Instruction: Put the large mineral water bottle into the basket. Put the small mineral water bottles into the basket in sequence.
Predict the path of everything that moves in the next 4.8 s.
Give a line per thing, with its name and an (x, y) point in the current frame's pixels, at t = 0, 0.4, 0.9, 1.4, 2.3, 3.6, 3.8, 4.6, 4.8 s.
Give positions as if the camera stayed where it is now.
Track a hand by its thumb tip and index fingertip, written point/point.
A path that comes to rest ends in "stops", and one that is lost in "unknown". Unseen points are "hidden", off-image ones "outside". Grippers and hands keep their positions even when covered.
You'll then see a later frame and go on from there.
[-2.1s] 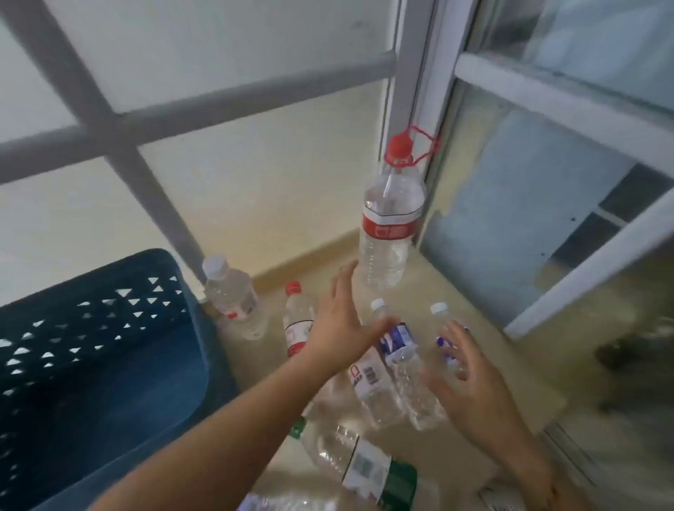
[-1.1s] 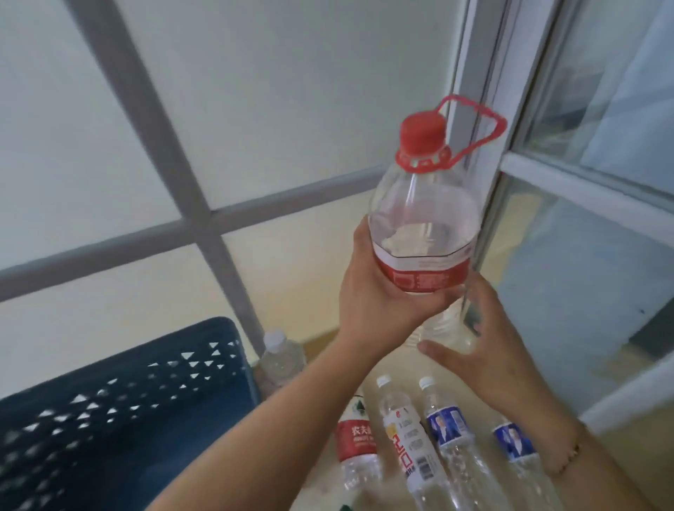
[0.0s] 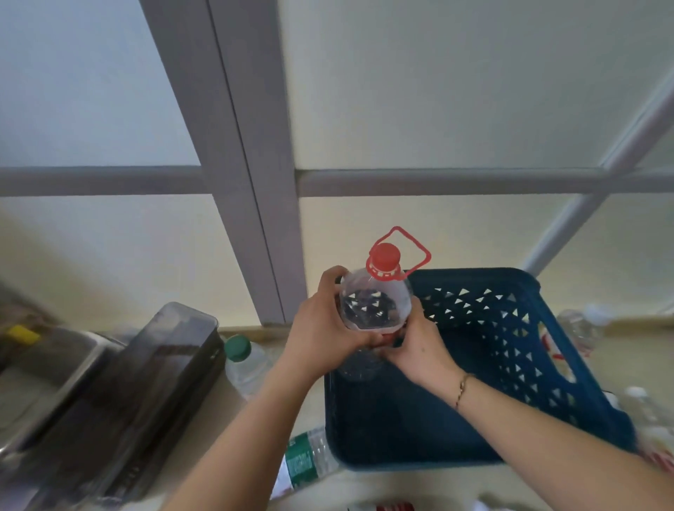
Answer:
small water bottle with green cap: (250, 369) (250, 369) (260, 380) (381, 328) (421, 315) (417, 324) stops
small water bottle with white cap: (579, 332) (579, 332) (579, 332) (579, 332) (579, 332) (668, 287) (625, 269) (438, 315) (446, 323)
left hand: (395, 338)/(351, 272) (364, 333)/(336, 273) (261, 348)/(246, 346) (363, 244)/(352, 203) (421, 311)/(422, 294) outside outside (474, 276)/(449, 279) (495, 294)/(446, 284)
right hand: (373, 353)/(389, 303) (371, 354)/(384, 295) (427, 380)/(428, 319) (428, 403)/(417, 257) (409, 339)/(412, 300) outside outside/(667, 206) (446, 326)/(446, 286) (520, 317)/(514, 279)

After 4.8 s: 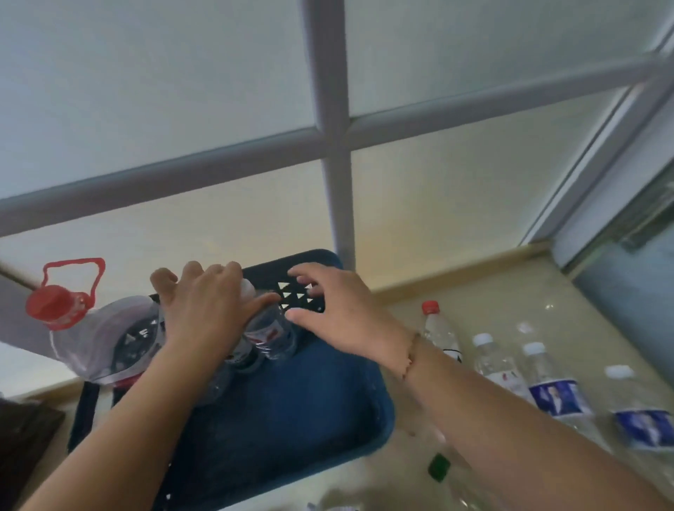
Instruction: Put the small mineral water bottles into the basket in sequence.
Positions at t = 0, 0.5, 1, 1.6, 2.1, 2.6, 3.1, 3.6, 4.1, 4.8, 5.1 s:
small water bottle with red cap: (440, 335) (452, 347) (468, 343) (298, 287) (300, 308) (253, 360) stops
water bottle with blue cap: hidden hidden hidden hidden hidden outside outside outside outside (145, 425) (157, 420)
left hand: (278, 290)/(232, 290) (498, 374)/(450, 339) (510, 391)/(456, 321) (310, 323)/(290, 278) outside outside outside outside outside outside outside
right hand: (290, 315)/(292, 269) (527, 341)/(522, 322) (448, 277)/(446, 269) (267, 253)/(279, 228) (282, 293)/(282, 275) (218, 411)/(216, 384) outside outside outside (89, 452)/(92, 401) (85, 459)/(99, 392)

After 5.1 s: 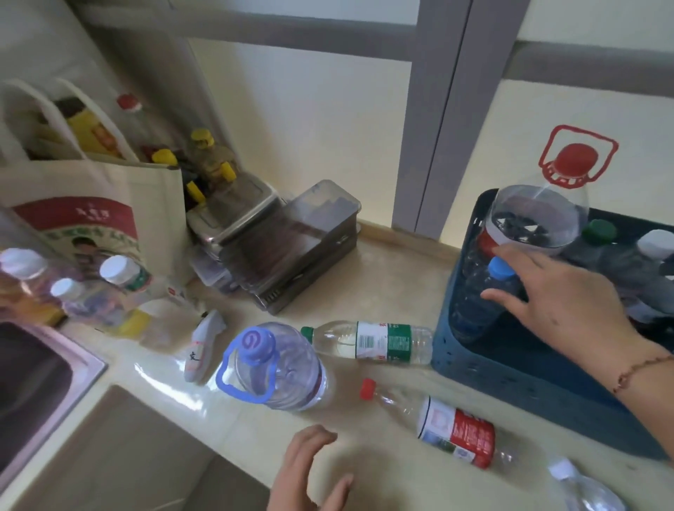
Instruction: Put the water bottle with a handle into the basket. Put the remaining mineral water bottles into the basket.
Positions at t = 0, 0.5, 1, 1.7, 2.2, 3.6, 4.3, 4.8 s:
water jug with purple cap and handle: (276, 367) (279, 364) (269, 371) outside outside outside stops
left hand: (354, 481)/(342, 433) (319, 395)/(248, 348) (309, 397)/(268, 359) (661, 371)/(613, 208) outside outside outside outside
right hand: (483, 293)/(498, 251) (315, 369)/(301, 283) (266, 399)/(238, 338) unknown

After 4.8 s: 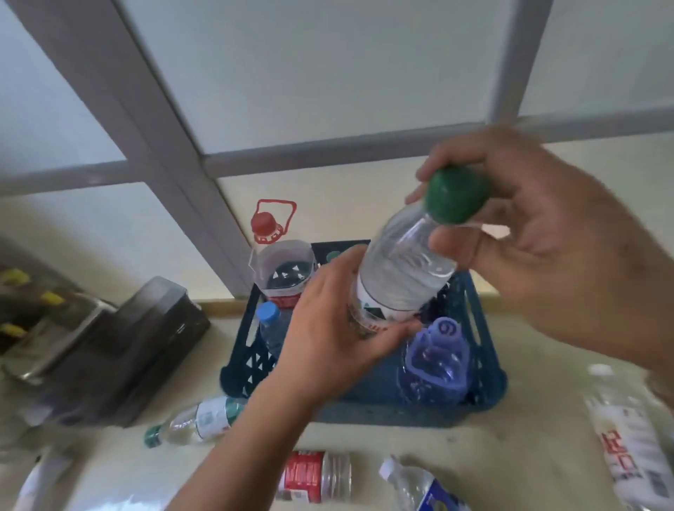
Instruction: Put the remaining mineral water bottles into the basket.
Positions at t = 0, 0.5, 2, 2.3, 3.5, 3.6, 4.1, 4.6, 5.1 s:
water bottle with green cap and label: (400, 269) (315, 332) hidden hidden hidden (322, 331) stops
water bottle with blue label and white cap: outside outside outside outside hidden hidden (353, 321) (357, 315) (357, 315)
left hand: (431, 333)/(393, 250) (270, 339)/(277, 307) outside outside unknown
right hand: (417, 227)/(419, 175) (312, 322)/(306, 304) outside outside unknown

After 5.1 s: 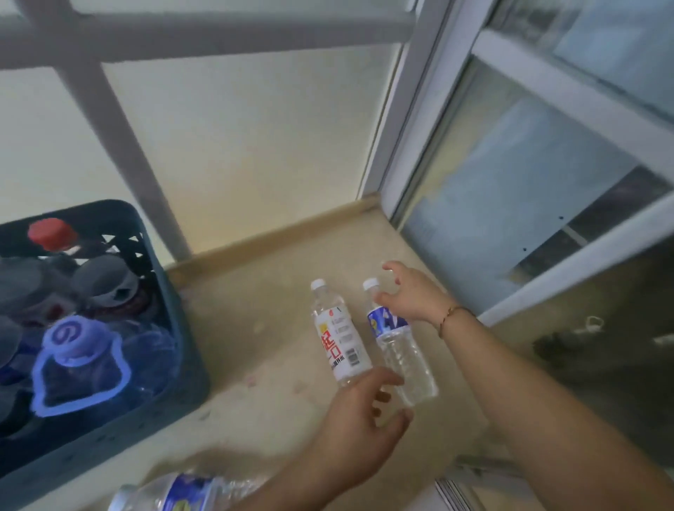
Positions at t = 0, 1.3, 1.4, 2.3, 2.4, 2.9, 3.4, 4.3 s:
water bottle with blue label and white cap: (399, 342) (130, 123) outside (56, 334) (60, 331) stops
water bottle with blue label and white cap: (190, 495) (190, 495) (190, 495) (190, 495) (190, 495) (210, 510) (322, 457) (70, 221)
left hand: (411, 411)/(409, 385) (99, 247)/(40, 161) (21, 267)/outside outside/(155, 502) outside/(169, 468) outside/(164, 443) (333, 498)/(322, 440) (50, 307)/(35, 251)

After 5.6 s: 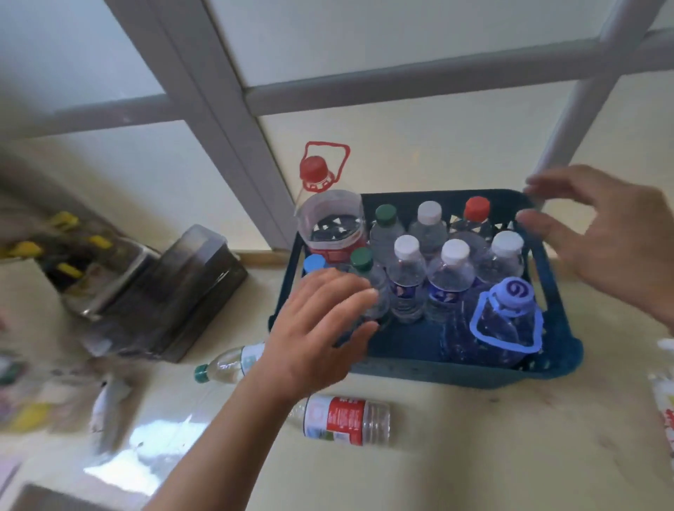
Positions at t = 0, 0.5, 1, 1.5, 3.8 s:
tall water bottle with red cap and label: (329, 418) (289, 413) (284, 424) (280, 273) (111, 282)
water bottle with green cap and label: (240, 363) (240, 363) (240, 363) (240, 363) (206, 218)
left hand: (375, 318)/(373, 289) (246, 455)/(245, 439) (286, 459)/(268, 419) (257, 331)/(242, 279) (198, 269)/(170, 215)
right hand: (516, 216)/(523, 186) (254, 421)/(247, 399) (217, 405)/(202, 378) (170, 231)/(199, 151) (110, 249)/(84, 142)

